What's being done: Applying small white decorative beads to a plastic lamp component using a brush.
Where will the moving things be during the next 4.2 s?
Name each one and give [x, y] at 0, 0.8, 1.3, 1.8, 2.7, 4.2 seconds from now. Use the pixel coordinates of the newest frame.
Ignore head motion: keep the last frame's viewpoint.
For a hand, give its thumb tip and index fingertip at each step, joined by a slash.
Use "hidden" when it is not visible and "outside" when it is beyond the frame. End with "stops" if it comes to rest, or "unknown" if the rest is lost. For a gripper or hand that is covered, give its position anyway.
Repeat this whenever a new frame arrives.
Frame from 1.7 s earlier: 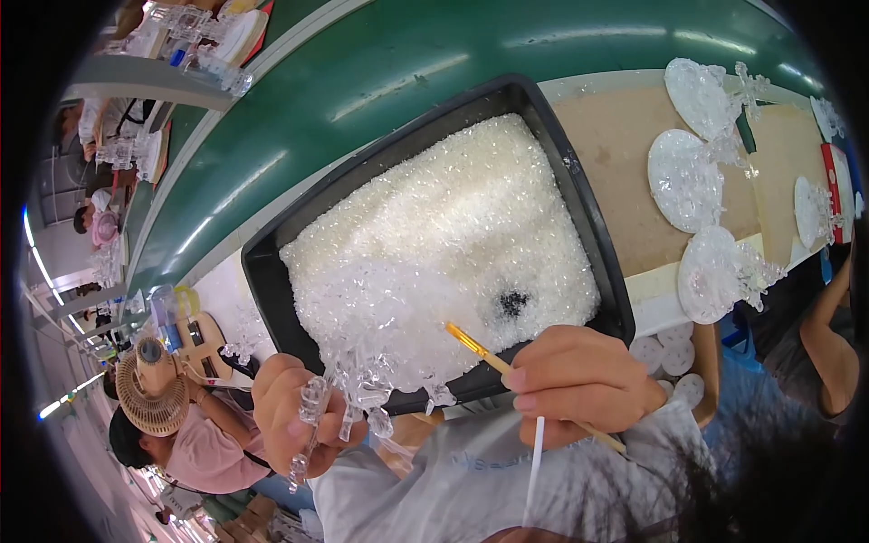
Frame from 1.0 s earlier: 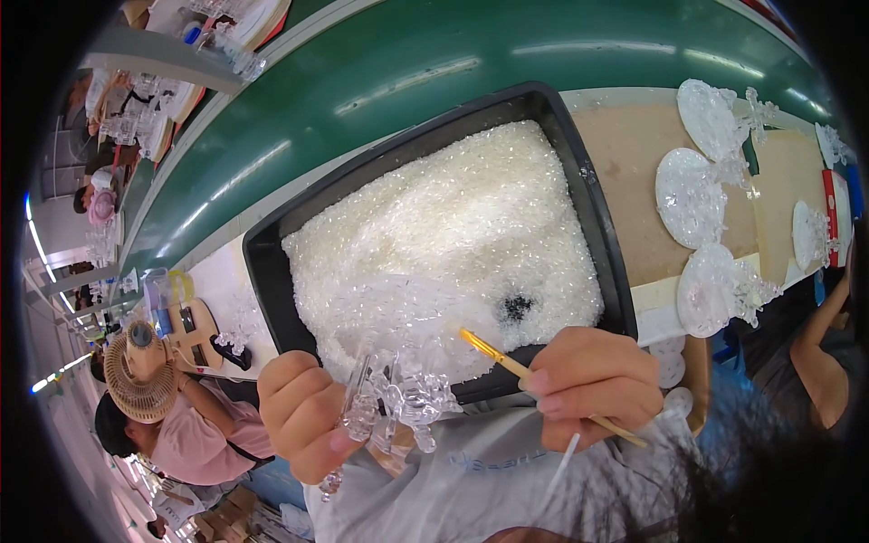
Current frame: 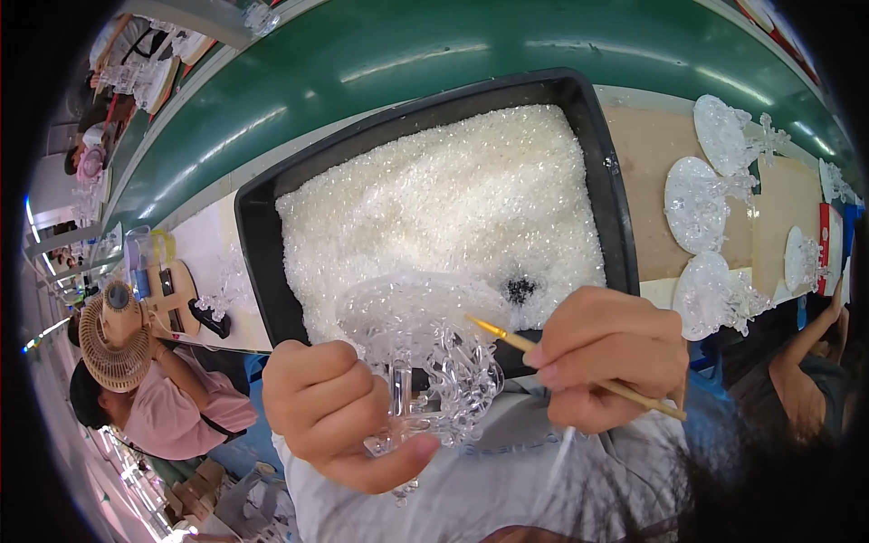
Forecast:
small wooden paintbrush: [563, 364] [558, 369] [549, 368] [576, 338] [525, 350] [518, 363]
clear plastic cross ornament on round base: [418, 353] [423, 353] [424, 352] [409, 318] [395, 318] [414, 324]
left hand: [399, 398]/[436, 438] [411, 412]/[448, 456] [410, 414]/[446, 452] [385, 343]/[396, 351] [372, 308]/[348, 275] [376, 324]/[343, 295]
right hand: [554, 383]/[551, 375] [537, 387]/[537, 370] [529, 391]/[531, 370] [562, 358]/[576, 349] [509, 339]/[509, 344] [492, 345]/[488, 352]

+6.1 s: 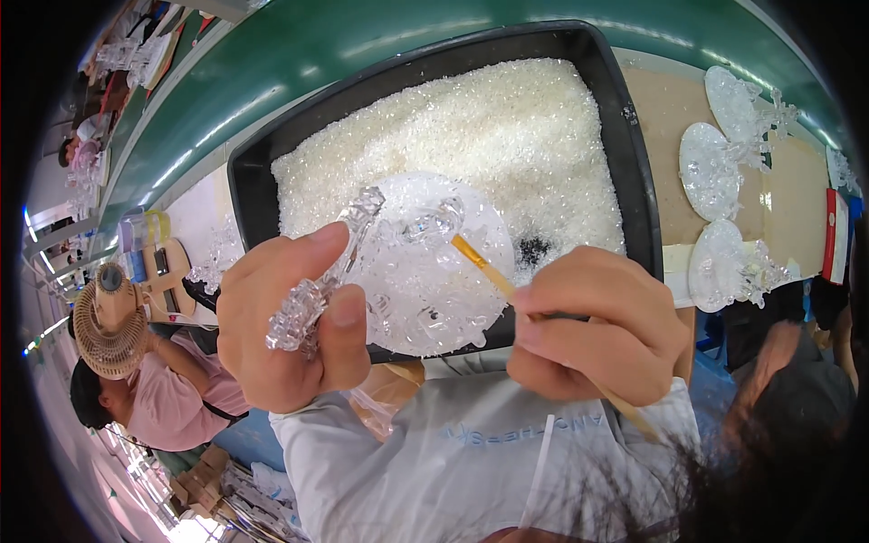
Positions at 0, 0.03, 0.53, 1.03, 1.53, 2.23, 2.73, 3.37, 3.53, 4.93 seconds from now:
small wooden paintbrush: [546, 326] [542, 326] [547, 346] [562, 349] [583, 348] [669, 361] [772, 345] [774, 324] [755, 270] [547, 313]
clear plastic cross ornament on round base: [414, 262] [413, 262] [401, 259] [394, 258] [402, 254] [379, 172] outside [675, 16] stops
clear plastic cross ornament on round base: [725, 265] [725, 265] [725, 265] [725, 265] [725, 265] [725, 265] [725, 265] [735, 294] [652, 238] [435, 221]
left hand: [352, 279]/[316, 250] [352, 279]/[317, 252] [364, 289]/[330, 265] [350, 286]/[311, 271] [305, 292]/[268, 266] [218, 157]/[207, 108] outside [693, 227]/[775, 155] [658, 211]/[729, 144] [373, 198]/[371, 136]
right hand: [515, 319]/[535, 319] [516, 316]/[537, 317] [511, 332]/[532, 338] [534, 351]/[565, 345] [554, 344]/[577, 347] [641, 387]/[676, 373] [774, 363]/[779, 346] [765, 288]/[794, 271] [712, 254]/[760, 207] [529, 334]/[543, 321]

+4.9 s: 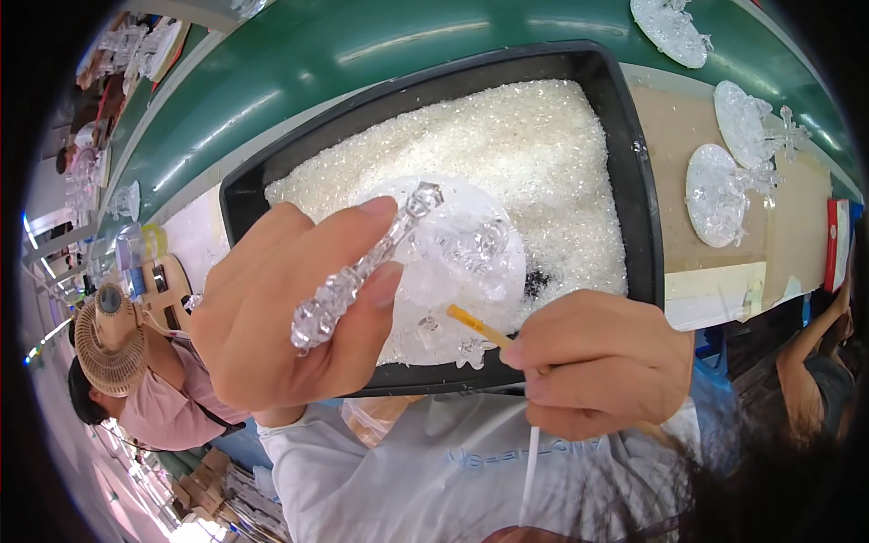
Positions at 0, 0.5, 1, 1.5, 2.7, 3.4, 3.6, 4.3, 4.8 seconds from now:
small wooden paintbrush: [546, 367] [563, 358] [548, 352] [556, 361] [583, 370] [562, 374] [571, 371] [647, 340] [644, 328]
clear plastic cross ornament on round base: [434, 269] [429, 275] [440, 287] [441, 293] [435, 291] [436, 302] [440, 303] [419, 295] [424, 303]
left hand: [369, 255]/[363, 202] [359, 286]/[337, 228] [357, 282]/[355, 217] [364, 267]/[360, 226] [351, 279]/[345, 229] [355, 297]/[348, 248] [364, 289]/[351, 245] [365, 303]/[356, 267] [349, 323]/[364, 274]
right hand: [528, 383]/[542, 379] [539, 364]/[554, 362] [525, 347]/[537, 355] [539, 342]/[545, 360] [543, 342]/[560, 352] [519, 353]/[539, 357] [528, 349]/[550, 352] [614, 334]/[634, 329] [593, 323]/[602, 321]

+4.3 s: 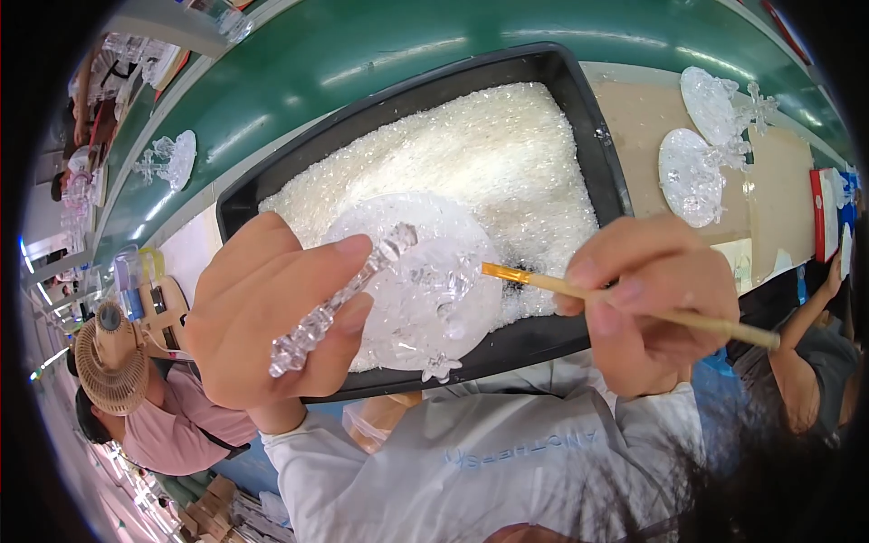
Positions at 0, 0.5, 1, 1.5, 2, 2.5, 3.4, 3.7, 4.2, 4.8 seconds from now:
small wooden paintbrush: [625, 301] [621, 294] [603, 338] [584, 349] [555, 354] [533, 377] [603, 347] [558, 367] [552, 358] [565, 362]
clear plastic cross ornament on round base: [405, 285] [411, 294] [393, 306] [400, 328] [397, 338] [398, 347] [396, 282] [403, 269] stops
left hand: [352, 289]/[340, 246] [338, 309]/[348, 255] [339, 347]/[344, 318] [375, 391]/[385, 374] [374, 390]/[411, 396] [383, 389]/[408, 394] [309, 263]/[282, 232] [328, 257]/[299, 225] [335, 284]/[313, 245] [320, 289]/[299, 253]
right hand: [593, 302]/[608, 289] [572, 296]/[577, 287] [552, 358]/[581, 338] [542, 373]/[567, 347] [535, 389]/[552, 368] [532, 404]/[534, 399] [580, 360]/[619, 357] [530, 358]/[557, 359] [514, 360]/[535, 355] [520, 364]/[543, 354]

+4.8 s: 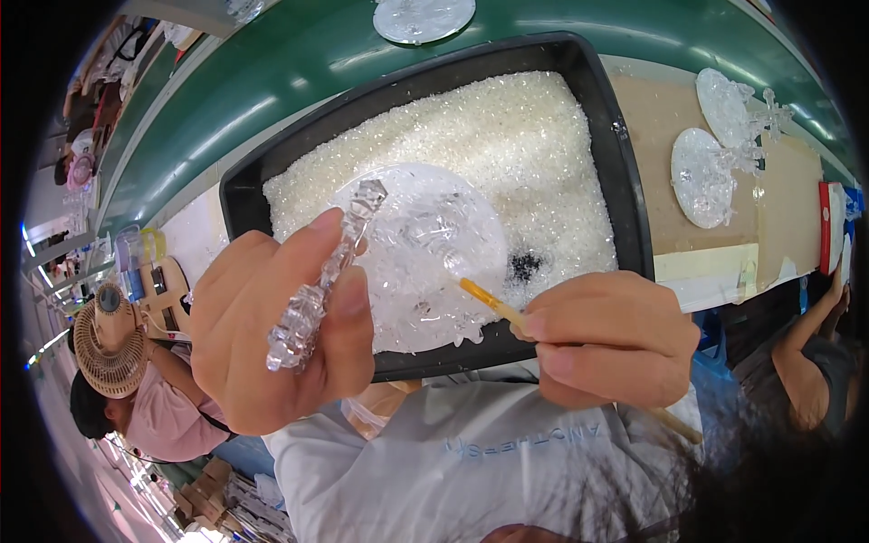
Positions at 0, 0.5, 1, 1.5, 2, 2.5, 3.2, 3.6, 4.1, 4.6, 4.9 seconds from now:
small wooden paintbrush: [570, 353] [587, 337] [514, 364] [509, 385] [519, 385] [455, 387] [695, 379] [738, 365] [701, 400] [553, 202] [466, 281]
clear plastic cross ornament on round base: [411, 258] [405, 254] [418, 239] [402, 272] [393, 269] [392, 275] outside outside stops
clear plastic cross ornament on round base: [422, 15] [422, 15] [422, 15] [422, 15] [422, 15] [422, 15] [422, 15] [724, 32] hidden [330, 254] [338, 254]
left hand: [327, 270]/[307, 233] [329, 251]/[314, 214] [329, 195]/[329, 172] [331, 171]/[312, 147] [322, 153]/[306, 133] [326, 162]/[310, 150] outside [701, 6]/outside unknown
right hand: [525, 354]/[550, 344] [550, 360]/[584, 353] [493, 370]/[498, 363] [491, 385]/[490, 397] [519, 392]/[527, 401] [451, 383]/[438, 387] [669, 363]/[694, 362] [740, 357]/[739, 346] [714, 331]/[713, 322] [540, 226]/[550, 228] [463, 262]/[460, 252]

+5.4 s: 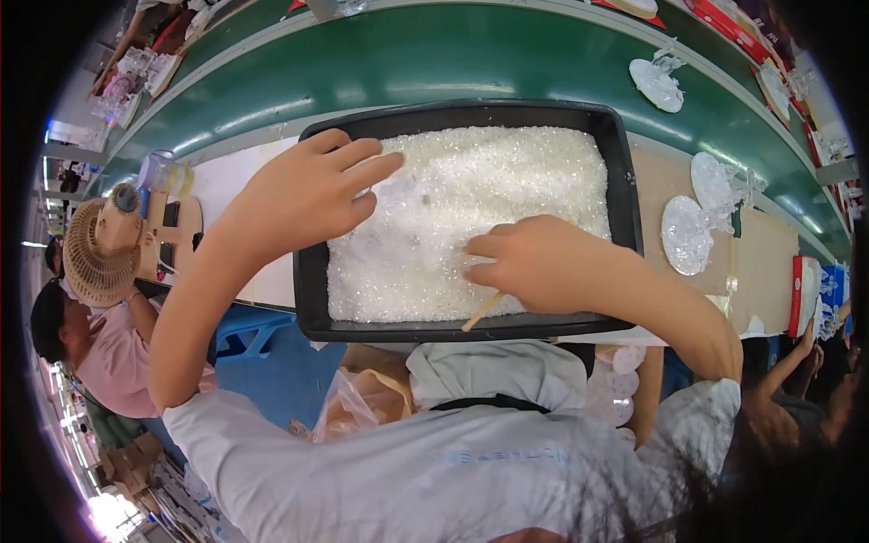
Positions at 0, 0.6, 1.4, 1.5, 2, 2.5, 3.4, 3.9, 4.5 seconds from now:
small wooden paintbrush: [489, 307] [511, 318] [545, 307] [553, 281] [577, 207] [583, 144] hidden hidden hidden
clear plastic cross ornament on round base: [401, 224] [432, 244] [448, 214] [450, 203] [470, 183] [461, 163] [450, 172] [446, 174] [439, 179]
left hand: [352, 198]/[348, 196] [411, 278]/[387, 252] [453, 190]/[430, 205] [449, 192]/[432, 199] [459, 242]/[443, 209] [441, 251]/[454, 233] [421, 210]/[414, 192] [415, 211]/[412, 197] [398, 199]/[404, 189]
right hand: [508, 282]/[502, 279] [560, 296]/[542, 296] [596, 291]/[562, 281] [597, 275]/[565, 261] [580, 224]/[534, 194] [563, 224]/[507, 151] [565, 228]/[557, 109] [549, 258]/[509, 141] [550, 274]/[506, 160]

